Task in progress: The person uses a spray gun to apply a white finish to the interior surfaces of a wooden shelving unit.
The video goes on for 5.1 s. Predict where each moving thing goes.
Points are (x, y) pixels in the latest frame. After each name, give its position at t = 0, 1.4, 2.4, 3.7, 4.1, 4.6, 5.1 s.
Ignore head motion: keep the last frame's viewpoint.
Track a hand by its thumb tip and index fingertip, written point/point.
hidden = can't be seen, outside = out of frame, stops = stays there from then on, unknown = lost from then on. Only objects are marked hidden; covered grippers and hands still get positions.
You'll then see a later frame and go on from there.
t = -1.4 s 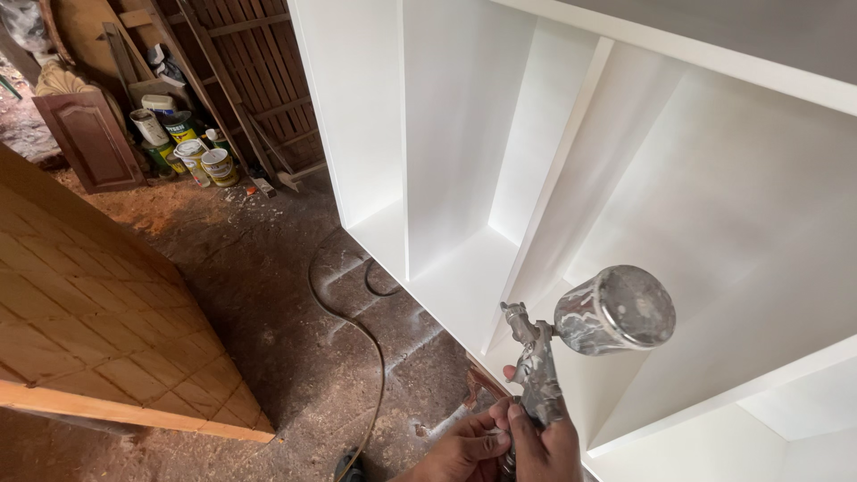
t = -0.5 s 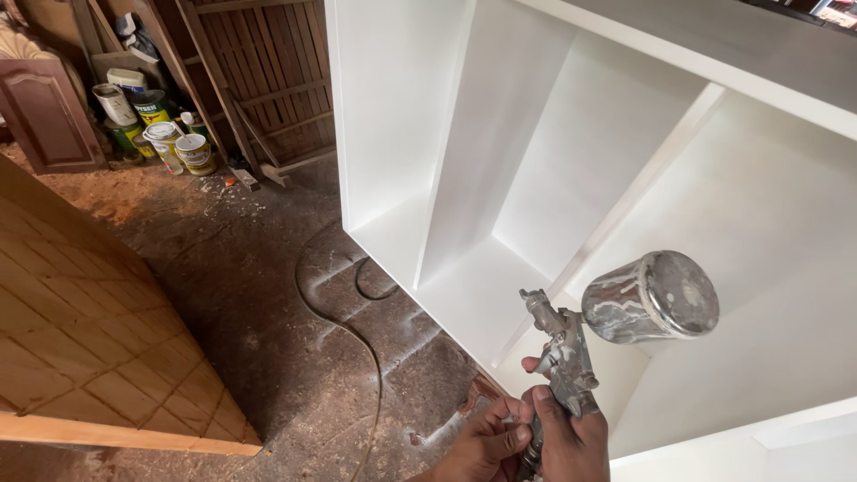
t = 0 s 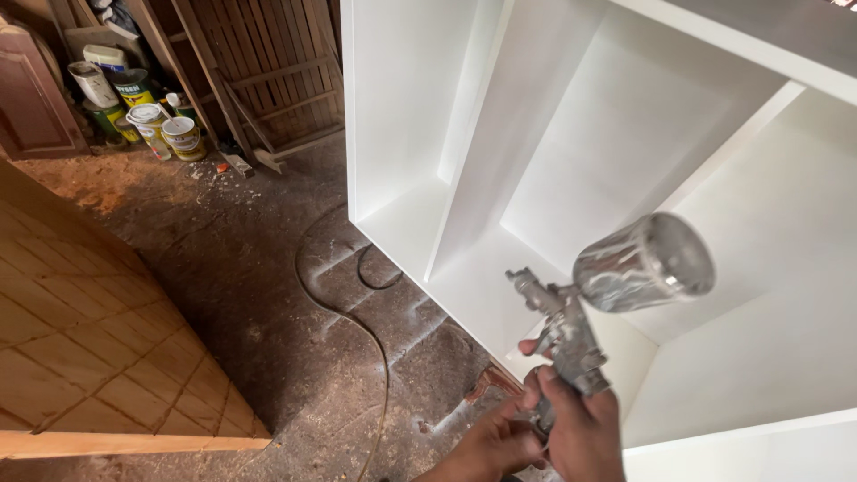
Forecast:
metal spray gun with paint cup: (573, 311) (509, 304) (505, 331) (573, 209) (578, 204) (581, 206) (651, 119)
tan air hose: (384, 399) (387, 310) (442, 342) (487, 376) (491, 370) (498, 369) (514, 332)
left hand: (532, 450)/(548, 420) (498, 366)/(507, 346) (535, 379)/(557, 357) (456, 373)/(453, 374) (467, 369)/(459, 368) (473, 366)/(465, 366) (470, 345)/(464, 350)
right hand: (546, 371)/(539, 346) (514, 366)/(509, 341) (524, 396)/(510, 362) (572, 239)/(565, 258) (579, 241)/(574, 256) (584, 244)/(585, 254) (663, 181)/(635, 189)

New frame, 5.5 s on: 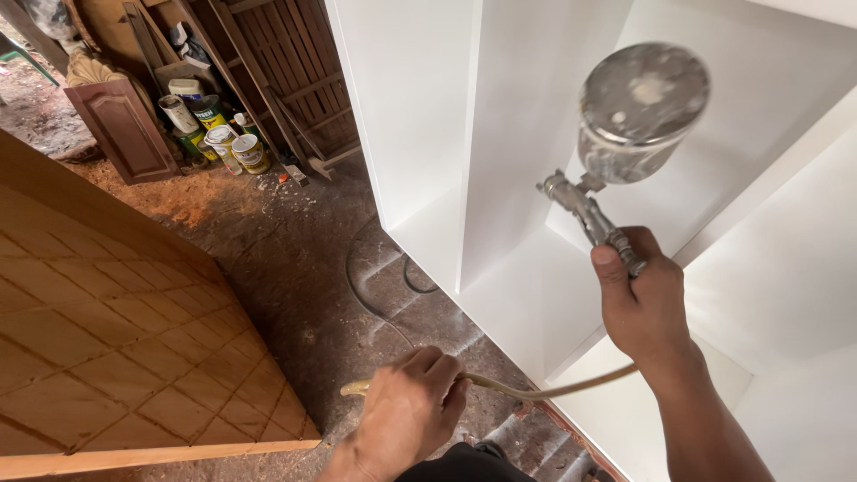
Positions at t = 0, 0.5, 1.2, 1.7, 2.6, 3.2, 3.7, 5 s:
metal spray gun with paint cup: (591, 186) (608, 143) (582, 172) (666, 84) (681, 95) (679, 105) (632, 147) (658, 121)
tan air hose: (487, 383) (488, 379) (492, 381) (484, 362) (489, 328) (490, 340) (460, 353) (470, 328)
left hand: (458, 380)/(450, 386) (463, 378)/(450, 383) (465, 377)/(455, 383) (459, 370)/(447, 374) (459, 334)/(447, 341) (465, 336)/(453, 343) (435, 332)/(431, 330) (444, 304)/(443, 298)
right hand: (597, 246)/(607, 249) (615, 214)/(621, 220) (594, 227)/(609, 235) (654, 170)/(651, 182) (669, 177)/(646, 178) (682, 141)/(633, 163) (646, 167)/(597, 197) (679, 146)/(608, 167)

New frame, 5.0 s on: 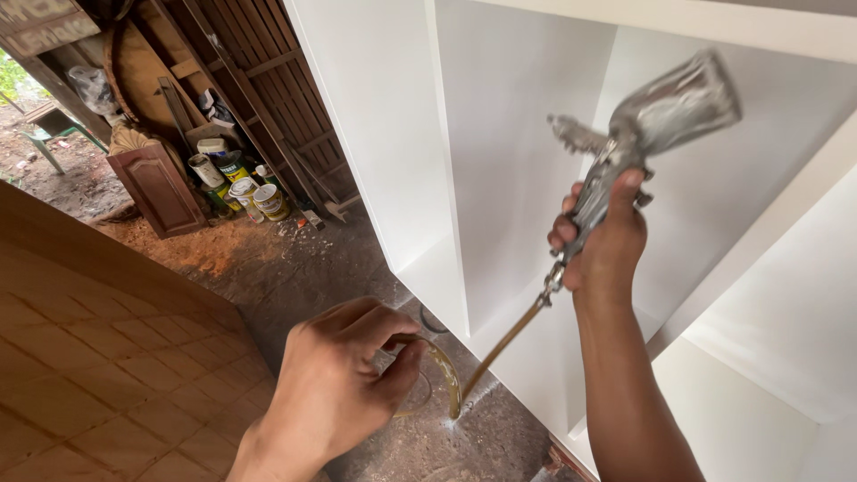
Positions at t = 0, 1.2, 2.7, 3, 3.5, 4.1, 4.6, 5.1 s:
metal spray gun with paint cup: (623, 147) (640, 141) (650, 149) (651, 125) (619, 218) (666, 137) (613, 227) (597, 274)
tan air hose: (446, 368) (464, 335) (470, 329) (474, 314) (471, 359) (480, 338) (483, 367) (501, 381)
left hand: (411, 346)/(409, 340) (442, 305)/(444, 302) (450, 302)/(452, 298) (454, 299)/(452, 297) (458, 329)/(456, 328) (462, 327)/(459, 327) (470, 348)/(466, 349) (482, 363)/(477, 365)
right hand: (645, 169)/(583, 195) (656, 152)/(597, 178) (656, 159)/(606, 183) (693, 120)/(629, 139) (614, 225)/(582, 245) (675, 157)/(625, 172) (615, 236)/(580, 250) (595, 280)/(570, 294)

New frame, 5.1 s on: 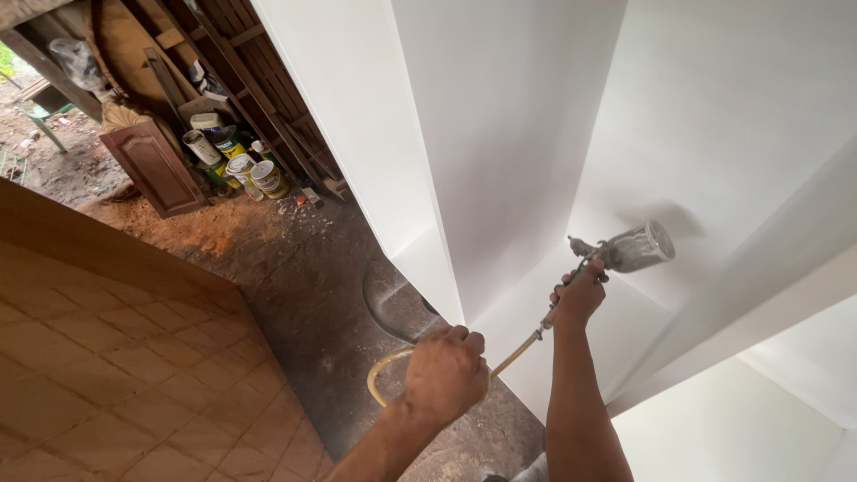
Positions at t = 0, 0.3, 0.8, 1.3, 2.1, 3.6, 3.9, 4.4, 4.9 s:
metal spray gun with paint cup: (605, 254) (593, 268) (590, 278) (670, 114) (688, 118) (638, 181) (659, 138) (624, 140) (692, 71)
tan air hose: (497, 371) (504, 370) (489, 384) (475, 339) (475, 359) (483, 404) (484, 411) (485, 422) (482, 364)
left hand: (475, 356)/(471, 357) (481, 361)/(477, 360) (466, 364)/(465, 360) (457, 330)/(451, 334) (459, 352)/(451, 351) (462, 378)/(462, 372) (461, 391)/(461, 384) (461, 405)/(464, 397) (461, 364)/(456, 360)
right hand: (603, 261)/(575, 275) (592, 274)/(568, 288) (588, 280)/(562, 296) (680, 140)/(616, 152) (692, 138)/(631, 157) (646, 198)/(589, 220) (681, 175)/(601, 184) (661, 194)/(578, 195) (723, 95)/(637, 110)

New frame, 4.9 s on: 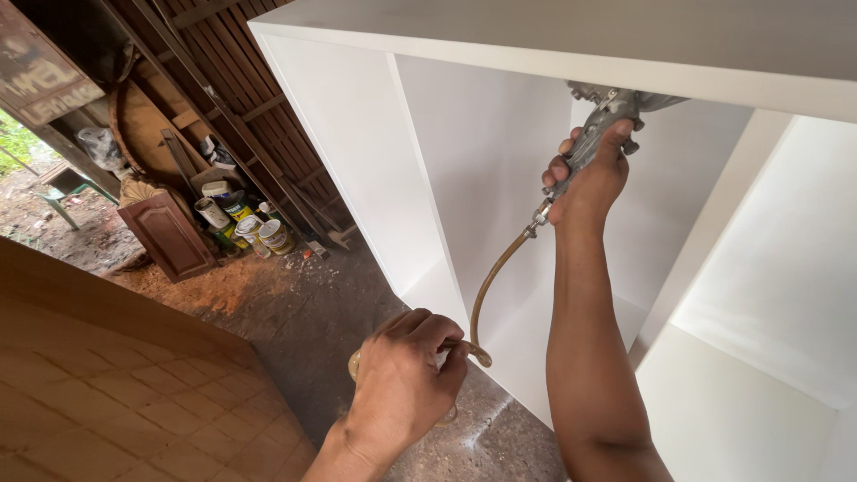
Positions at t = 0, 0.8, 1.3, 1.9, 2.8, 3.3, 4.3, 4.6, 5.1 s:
metal spray gun with paint cup: (613, 107) (579, 133) (592, 108) (596, 98) (588, 120) (606, 103) (566, 142) (565, 150) (617, 117)
tan air hose: (478, 352) (487, 371) (475, 322) (471, 297) (485, 354) (483, 297) (489, 350) (489, 359) (492, 340)
left hand: (459, 347)/(454, 344) (467, 358)/(464, 354) (452, 318)/(447, 317) (444, 300)/(439, 299) (460, 341)/(455, 336) (463, 297)/(457, 300) (462, 332)/(458, 330) (463, 343)/(460, 337) (466, 336)/(461, 333)
right hand: (638, 122)/(581, 140) (611, 168)/(554, 180) (633, 90)/(585, 111) (634, 77)/(603, 90) (614, 151)/(563, 163) (645, 78)/(612, 94) (588, 180)/(554, 189) (585, 194)/(548, 195) (626, 122)/(593, 146)

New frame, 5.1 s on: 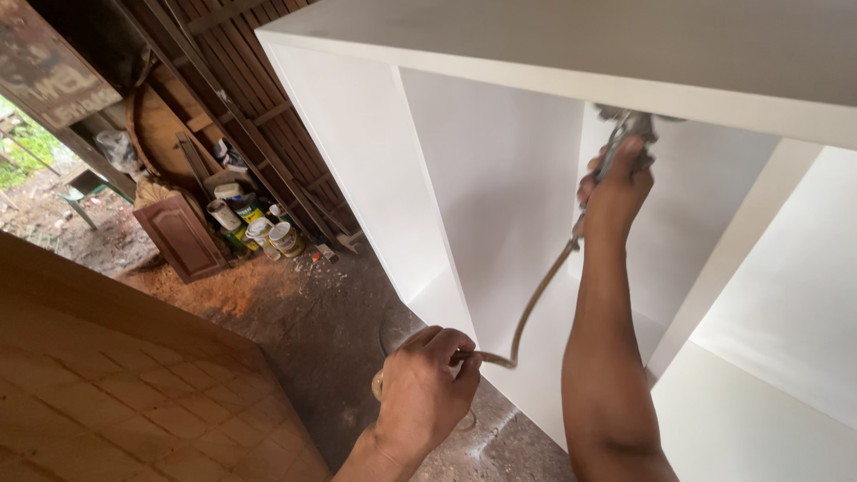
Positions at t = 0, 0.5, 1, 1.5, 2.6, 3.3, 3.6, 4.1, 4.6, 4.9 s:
metal spray gun with paint cup: (629, 127) (559, 195) (613, 132) (542, 206) (581, 188) (583, 184) (571, 198) (461, 320) (389, 307) (367, 297)
tan air hose: (499, 360) (507, 400) (490, 371) (512, 413) (509, 403) (515, 398) (500, 406) (447, 450) (420, 402) (488, 373)
left hand: (472, 357)/(467, 354) (478, 382)/(477, 377) (470, 373)/(456, 365) (484, 397)/(476, 383) (485, 391)/(476, 383) (488, 382)/(481, 374) (476, 388)/(467, 378) (485, 402)/(451, 373) (409, 333)/(395, 322) (385, 319)/(379, 316)
right hand: (639, 133)/(604, 157) (584, 247)/(550, 238) (619, 141)/(588, 166) (579, 255)/(545, 247) (588, 229)/(564, 240) (593, 226)/(572, 237) (581, 247)/(561, 254) (462, 386)/(475, 347) (426, 360)/(429, 311) (503, 150)/(531, 122)

